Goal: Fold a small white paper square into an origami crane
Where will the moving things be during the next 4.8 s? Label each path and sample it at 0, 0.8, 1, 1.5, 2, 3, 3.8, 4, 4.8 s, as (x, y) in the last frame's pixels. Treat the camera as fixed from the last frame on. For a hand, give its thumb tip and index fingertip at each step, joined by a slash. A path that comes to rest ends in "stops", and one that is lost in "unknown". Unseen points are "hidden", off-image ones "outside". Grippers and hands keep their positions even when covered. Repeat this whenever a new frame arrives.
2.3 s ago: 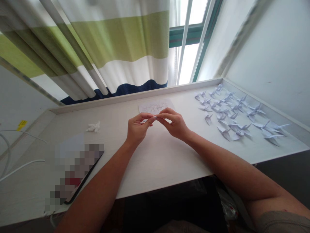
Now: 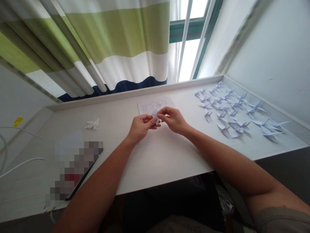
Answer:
left hand: (161, 118)/(156, 120) (162, 118)/(157, 120) (161, 118)/(156, 120) (160, 117)/(155, 120) (159, 118)/(159, 116) (156, 113)/(158, 119) (159, 116)/(157, 120) stops
right hand: (155, 115)/(158, 116) (156, 114)/(159, 114) (156, 113)/(160, 110) (160, 106)/(159, 115) (155, 116)/(154, 116) (154, 116)/(158, 118) (155, 116)/(158, 119) (154, 116)/(158, 119) (151, 124)/(159, 120)

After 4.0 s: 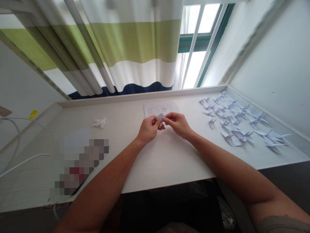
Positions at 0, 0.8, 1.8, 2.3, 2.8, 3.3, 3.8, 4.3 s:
left hand: (166, 119)/(163, 122) (165, 119)/(161, 125) (169, 120)/(166, 125) (171, 120)/(170, 122) (161, 118)/(162, 121) (162, 119)/(160, 112) (163, 123)/(163, 118) (164, 123)/(158, 121)
right hand: (161, 119)/(164, 121) (158, 126)/(166, 123) (163, 118)/(166, 121) (165, 117)/(168, 121) (161, 118)/(166, 117) (166, 116)/(168, 113) (164, 121)/(163, 119) (163, 123)/(166, 119)

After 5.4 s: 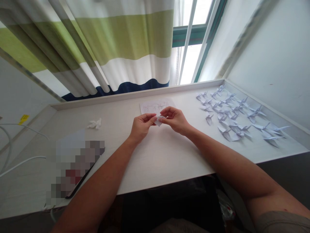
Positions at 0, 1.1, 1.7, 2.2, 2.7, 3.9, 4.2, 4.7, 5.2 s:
left hand: (160, 117)/(157, 116) (160, 118)/(157, 119) (157, 120)/(156, 123) (159, 118)/(157, 118) (160, 120)/(157, 119) (157, 127)/(157, 127) (155, 120)/(154, 124) stops
right hand: (158, 119)/(161, 116) (157, 118)/(158, 120) (158, 121)/(158, 123) (157, 122)/(155, 117) (158, 118)/(160, 119) (158, 123)/(159, 126) (157, 125)/(157, 122) (157, 121)/(157, 121) (160, 120)/(156, 119)

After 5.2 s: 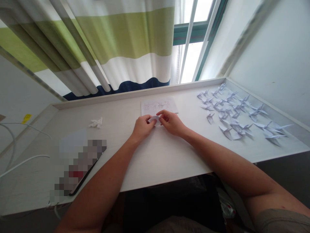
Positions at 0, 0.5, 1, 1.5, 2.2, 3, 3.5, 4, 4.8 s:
small folded white origami paper: (156, 120) (158, 122) (160, 116) (161, 116) (161, 117) (164, 115) (164, 115) (163, 115) (162, 118)
left hand: (157, 120)/(156, 122) (160, 117)/(159, 121) (160, 116)/(159, 118) (157, 117)/(156, 116) (152, 118)/(155, 115) (157, 119)/(159, 121) (161, 121)/(160, 115) (159, 121)/(158, 122) (162, 120)/(161, 121)
right hand: (161, 119)/(157, 118) (157, 118)/(158, 118) (159, 119)/(159, 118) (157, 117)/(159, 119) (160, 115)/(162, 117) (160, 115)/(162, 117) (159, 112)/(164, 115) (159, 117)/(163, 117) (157, 120)/(161, 120)

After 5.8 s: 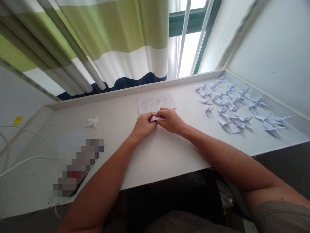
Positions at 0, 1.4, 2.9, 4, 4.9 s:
small folded white origami paper: (156, 118) (156, 117) (157, 121) (159, 124) (159, 124)
left hand: (156, 122)/(161, 117) (157, 116)/(156, 118) (160, 127)/(159, 126) (160, 127)/(161, 127) (158, 125)/(159, 127)
right hand: (159, 120)/(160, 123) (158, 117)/(160, 119) (159, 124)/(159, 119) (166, 125)/(162, 125) (164, 124)/(162, 125)

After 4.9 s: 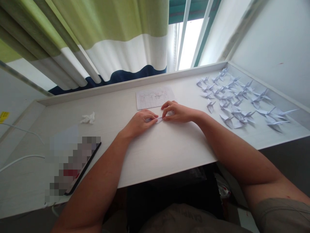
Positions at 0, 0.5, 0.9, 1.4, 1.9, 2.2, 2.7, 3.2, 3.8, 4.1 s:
left hand: (158, 120)/(159, 123) (155, 121)/(155, 123) (156, 120)/(153, 122) (155, 119)/(157, 118) (158, 121)/(158, 121) (159, 116)/(155, 116) (161, 117)/(155, 115) (163, 115)/(159, 119) (165, 117)/(160, 116) (166, 117)/(155, 109)
right hand: (164, 120)/(162, 120) (165, 120)/(161, 120) (162, 117)/(161, 115) (161, 120)/(164, 121) (160, 116)/(160, 117) (155, 115)/(157, 114) (154, 113)/(159, 115) (154, 113)/(158, 114) (151, 115)/(151, 121) (153, 114)/(145, 116)

